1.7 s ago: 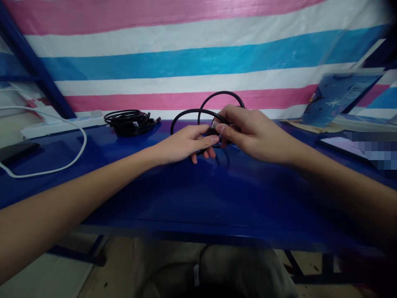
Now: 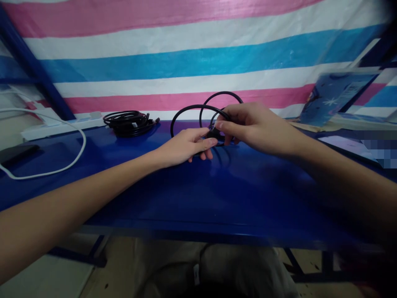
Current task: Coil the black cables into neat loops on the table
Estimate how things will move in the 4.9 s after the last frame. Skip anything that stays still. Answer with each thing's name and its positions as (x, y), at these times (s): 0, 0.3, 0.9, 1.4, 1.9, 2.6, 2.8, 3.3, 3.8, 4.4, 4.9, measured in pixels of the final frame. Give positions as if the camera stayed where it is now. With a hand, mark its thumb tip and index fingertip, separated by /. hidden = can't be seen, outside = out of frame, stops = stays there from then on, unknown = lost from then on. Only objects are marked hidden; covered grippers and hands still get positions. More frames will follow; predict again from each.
black HDMI cable: (210, 120) (209, 120) (210, 120) (210, 120) (208, 119) (215, 115) (215, 115) (217, 109) (217, 133) (224, 124) (220, 113)
left hand: (223, 140)/(217, 145) (223, 143)/(219, 147) (221, 142)/(218, 148) (221, 142)/(218, 147) (220, 143)/(216, 149) (199, 101)/(207, 113) (197, 97)/(219, 109) (215, 126)/(219, 118) (204, 127)/(214, 119) (201, 121)/(207, 115) (198, 109)/(198, 117)
right hand: (213, 126)/(223, 134) (214, 127)/(225, 135) (217, 131)/(231, 138) (218, 132)/(237, 141) (216, 136)/(240, 139) (200, 139)/(192, 125) (201, 144)/(194, 113) (210, 115)/(211, 128) (201, 125)/(204, 142) (203, 114)/(213, 131) (195, 142)/(200, 129)

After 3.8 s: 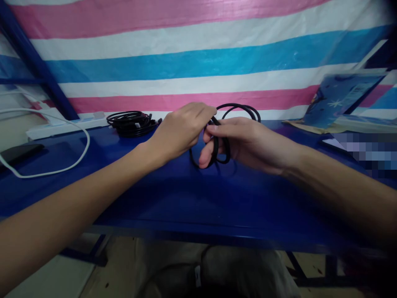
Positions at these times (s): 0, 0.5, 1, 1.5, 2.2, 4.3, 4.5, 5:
black HDMI cable: (221, 134) (228, 125) (225, 114) (221, 131) (231, 136) (214, 109) (229, 111) (229, 135)
left hand: (208, 128)/(217, 120) (205, 122)/(210, 116) (202, 110)/(202, 118) (199, 127)/(208, 127) (215, 133)/(235, 120) unknown
right hand: (205, 126)/(208, 144) (208, 115)/(217, 133) (200, 143)/(205, 131) (195, 163)/(185, 149) (203, 144)/(228, 157) (192, 142)/(196, 146) (222, 92)/(241, 117) (225, 142)/(209, 126)

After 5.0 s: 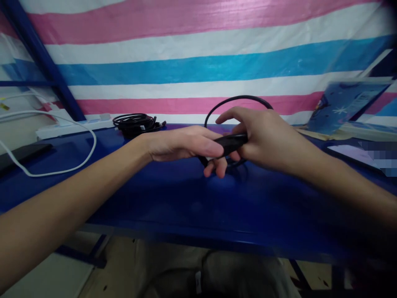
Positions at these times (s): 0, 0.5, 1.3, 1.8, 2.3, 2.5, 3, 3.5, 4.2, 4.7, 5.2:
black HDMI cable: (233, 141) (232, 144) (243, 145) (244, 133) (252, 105) (243, 123) (229, 104) (204, 62) (197, 84) (241, 107) (256, 92)
left hand: (236, 159)/(236, 167) (263, 191)/(259, 202) (307, 132)/(320, 189) (273, 180)/(270, 190) (321, 117)/(234, 163) (335, 127)/(247, 172) (220, 79)/(193, 93) (179, 29)/(158, 74) (185, 52)/(170, 93) (247, 80)/(205, 112) (205, 63)/(218, 79)
right hand: (228, 147)/(213, 131) (231, 126)/(217, 115) (227, 107)/(225, 115) (224, 104)/(227, 119) (231, 88)/(234, 97) (239, 89)/(233, 99) (253, 79)/(234, 94) (277, 40)/(227, 81) (241, 78)/(231, 89) (246, 73)/(237, 75) (262, 71)/(259, 76)

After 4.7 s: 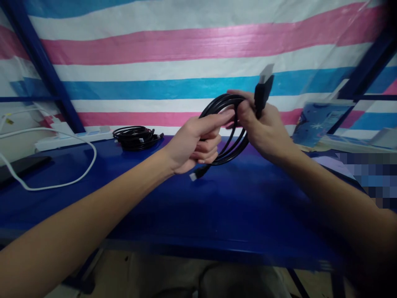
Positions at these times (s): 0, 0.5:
black HDMI cable: (228, 128) (241, 115)
left hand: (231, 109)/(198, 133) (198, 92)/(209, 104)
right hand: (230, 102)/(224, 101) (244, 99)/(241, 104)

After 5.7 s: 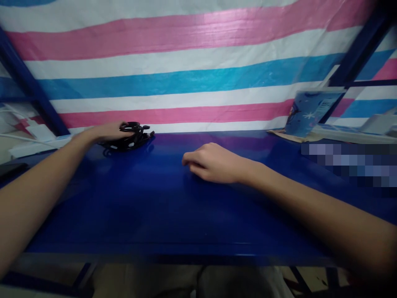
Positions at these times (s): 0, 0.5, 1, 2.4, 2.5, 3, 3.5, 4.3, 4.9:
black HDMI cable: (127, 132) (123, 136) (119, 139) (104, 140) (104, 140) (104, 140) (104, 140) (104, 140) hidden
right hand: (193, 165)/(187, 170) (194, 165)/(189, 170) (194, 165)/(188, 170) (189, 172)/(180, 178) (191, 175)/(178, 180) (188, 171)/(170, 170) (185, 168)/(177, 173) (177, 160)/(176, 155) (182, 156)/(180, 151)

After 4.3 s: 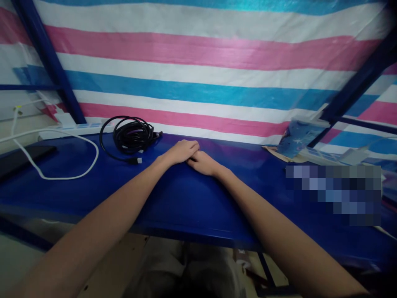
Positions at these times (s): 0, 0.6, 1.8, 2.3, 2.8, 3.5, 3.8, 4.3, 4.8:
black HDMI cable: (123, 137) hidden (191, 144) (194, 146) (194, 142) (197, 150) stops
right hand: (182, 162)/(181, 157) (187, 159)/(185, 154) (202, 141)/(198, 132) (207, 143)/(199, 125) (211, 140)/(208, 133) (201, 142)/(199, 146) (203, 141)/(201, 139) (199, 138)/(197, 142) (201, 140)/(194, 139)

